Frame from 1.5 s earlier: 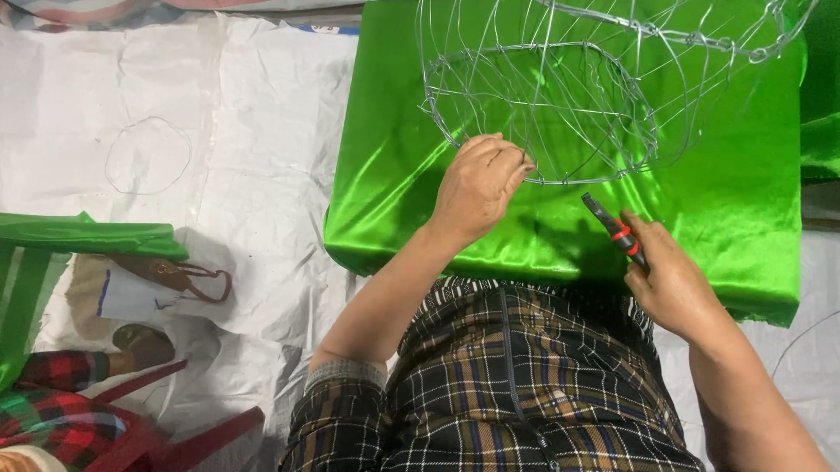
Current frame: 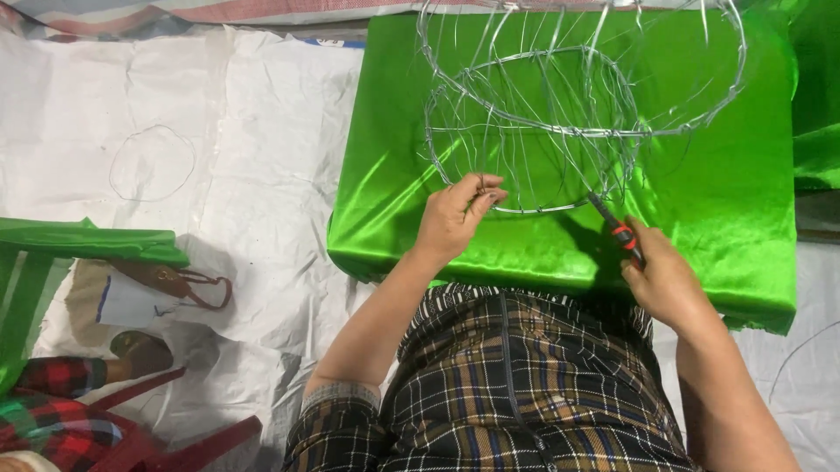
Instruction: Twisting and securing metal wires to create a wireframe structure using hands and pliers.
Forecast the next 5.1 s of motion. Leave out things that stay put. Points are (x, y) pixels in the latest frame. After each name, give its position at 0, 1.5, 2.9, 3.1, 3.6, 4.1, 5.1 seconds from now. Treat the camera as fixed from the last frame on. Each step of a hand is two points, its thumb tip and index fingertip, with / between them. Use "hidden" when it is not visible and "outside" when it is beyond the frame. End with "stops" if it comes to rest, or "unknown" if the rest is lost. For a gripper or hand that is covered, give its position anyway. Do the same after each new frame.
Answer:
silver wire basket frame: (564, 98) (552, 109) (549, 122) (546, 116) (548, 92) (554, 88) (536, 84)
red and black pliers: (619, 232) (670, 226) stops
left hand: (490, 195)/(498, 187) (499, 191)/(502, 175) (529, 208)/(527, 205) (531, 190)/(530, 195) (542, 147)/(541, 157) (535, 145)/(542, 161) (572, 170)/(571, 138)
right hand: (626, 265)/(630, 218) (582, 188)/(565, 191) (561, 243)/(563, 228) (549, 235)/(554, 204) (541, 192)/(537, 184) (546, 199)/(553, 182) (605, 162)/(606, 161)

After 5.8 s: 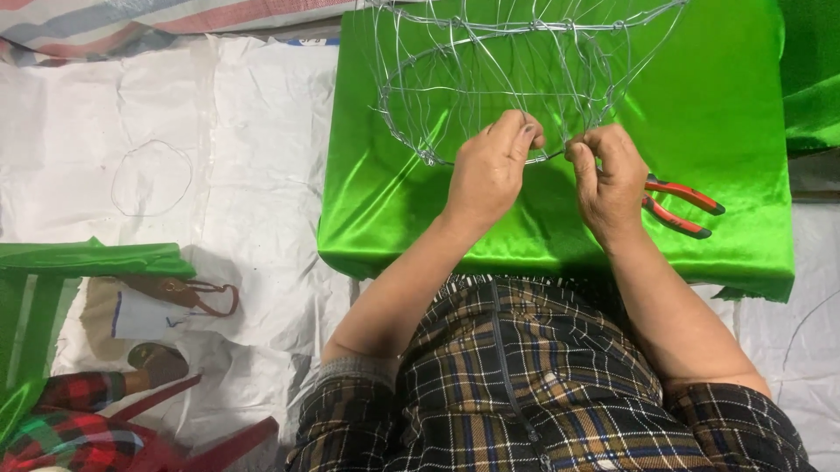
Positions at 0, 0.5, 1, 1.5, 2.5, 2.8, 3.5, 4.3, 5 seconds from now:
silver wire basket frame: (505, 72) (507, 74) (505, 65) (505, 60) (499, 60) (507, 57) (506, 76) (502, 88) (503, 97)
red and black pliers: (669, 205) (669, 205) (669, 205) (641, 188) (585, 204) (585, 202) (659, 183) (658, 178) (649, 208)
left hand: (527, 126)/(540, 137) (519, 135)/(529, 143) (534, 113)/(538, 97) (521, 98)/(526, 89) (509, 101)/(504, 76) (528, 105)/(519, 75) (490, 186)/(486, 176) (478, 200)/(478, 197) (490, 169)/(491, 171)
right hand: (576, 142)/(575, 150) (577, 142)/(575, 149) (547, 185)/(551, 176) (649, 219)/(666, 176) (586, 238)/(576, 196) (583, 235)/(581, 193) (660, 217)/(679, 167) (646, 203)/(683, 160) (653, 217)/(623, 194)

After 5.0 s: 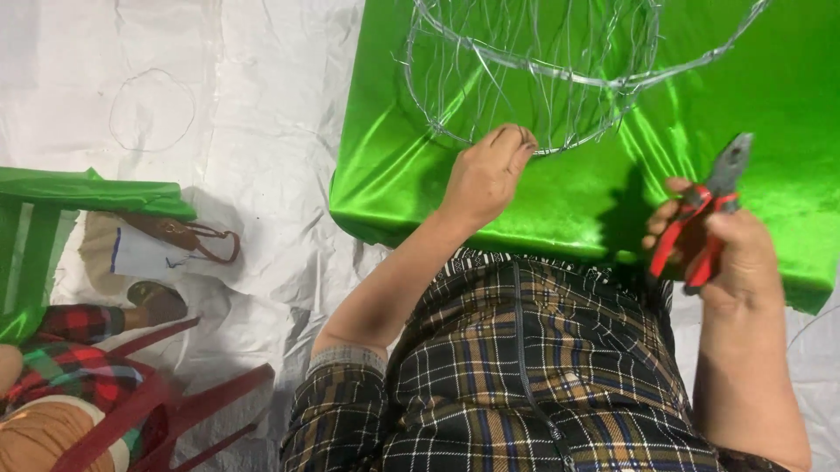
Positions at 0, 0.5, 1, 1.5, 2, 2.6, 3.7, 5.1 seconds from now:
silver wire basket frame: (558, 63) (552, 41) (547, 50) (548, 55) (559, 53) (557, 45) (540, 71) (542, 85)
red and black pliers: (702, 210) (576, 219) (560, 207) (556, 208) (589, 221) (620, 183) (692, 204) (692, 204)
left hand: (531, 146)/(529, 148) (555, 92)/(556, 105) (535, 115)/(536, 127) (535, 112)/(540, 125) (579, 112)/(579, 122) (576, 105)/(571, 117) (513, 124)/(523, 135) (516, 165)/(521, 169)
right hand: (705, 220)/(671, 189) (571, 241)/(540, 201) (548, 225)/(528, 190) (543, 227)/(532, 188) (588, 246)/(553, 201) (639, 216)/(643, 160) (595, 114)/(575, 108) (594, 123)/(575, 121)

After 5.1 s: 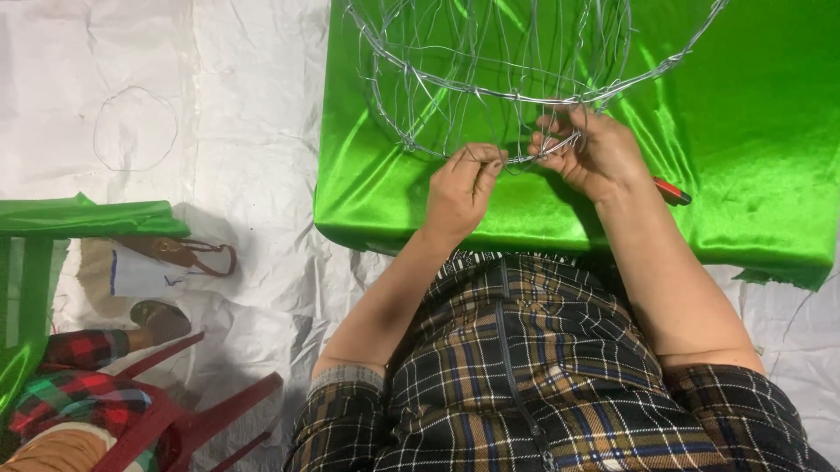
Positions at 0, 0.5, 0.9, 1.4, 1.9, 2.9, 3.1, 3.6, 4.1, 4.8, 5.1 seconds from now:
silver wire basket frame: (514, 72) (519, 66) (533, 57) (538, 69) (535, 57) (544, 58) (542, 59) (545, 66) (547, 70) (545, 71) (536, 72)
left hand: (494, 159)/(500, 162) (502, 150)/(499, 154) (476, 152)/(475, 154) (485, 159)/(486, 150) (503, 151)/(502, 147) (518, 158)/(507, 156) (511, 152)/(505, 156) (514, 150)/(508, 146) (523, 152)/(511, 153) stops
right hand: (573, 107)/(553, 106) (570, 106)/(548, 100) (590, 101)/(568, 95) (613, 99)/(577, 99) (595, 192)/(612, 147) (526, 161)/(526, 150) (530, 154)/(529, 150) (531, 161)/(531, 139) (537, 155)/(539, 150) (544, 161)/(538, 152) (541, 151)/(537, 148)

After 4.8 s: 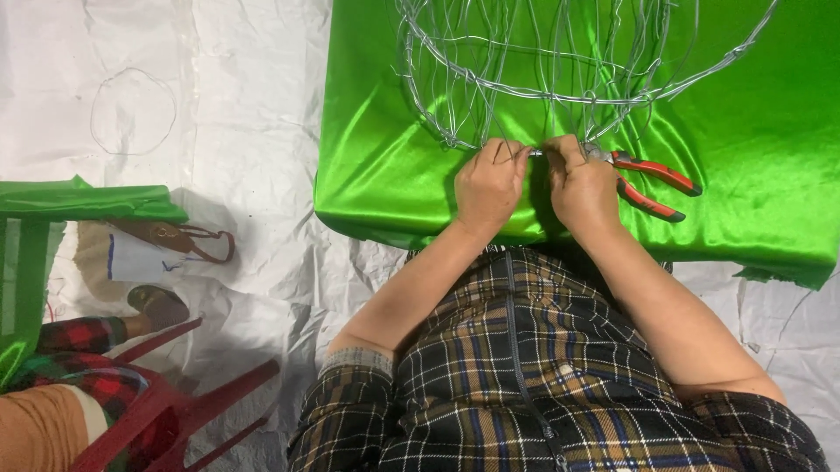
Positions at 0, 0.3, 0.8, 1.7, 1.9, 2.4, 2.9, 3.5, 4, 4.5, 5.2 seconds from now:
silver wire basket frame: (558, 68) (548, 69) (547, 70) (550, 46) (551, 56) (548, 54) (557, 1) (554, 5) (554, 19) (554, 56) (553, 60)
right hand: (552, 161)/(547, 151) (550, 150)/(546, 147) (548, 162)/(548, 142) (539, 155)/(536, 152) (544, 177)/(548, 165) (552, 139)/(534, 167) (541, 150)/(527, 167) (532, 164)/(531, 147) (534, 159)/(535, 155) (546, 162)/(542, 150) (546, 150)/(536, 154)

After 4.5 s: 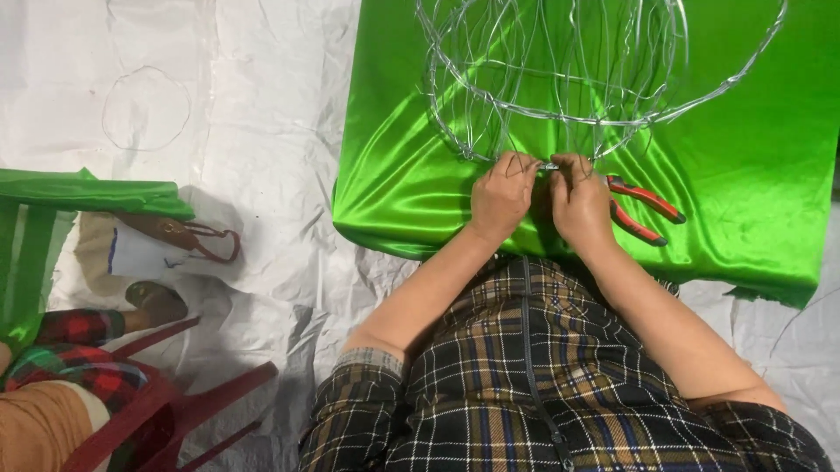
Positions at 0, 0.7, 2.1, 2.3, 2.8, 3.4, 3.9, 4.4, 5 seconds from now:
silver wire basket frame: (571, 76) (570, 79) (566, 78) (565, 79) (562, 82) (562, 85) (583, 77) (591, 76) (590, 67)
red and black pliers: (637, 207) (637, 207) (575, 231) (576, 221) (560, 212) (569, 220) (581, 211) stops
left hand: (538, 163)/(529, 164) (543, 163)/(534, 164) (544, 158)/(534, 159) (543, 160)/(533, 159) (543, 161)/(533, 160) (547, 167)/(536, 163) (557, 160)/(541, 151) (562, 161)/(543, 150) (559, 165)/(549, 152)
right hand: (558, 173)/(554, 162) (560, 161)/(550, 164) (573, 252)/(563, 223) (568, 236)/(562, 208) (563, 237)/(550, 205) (565, 220)/(546, 218) (552, 227)/(555, 215) (595, 233)/(602, 216) (603, 235)/(607, 220)

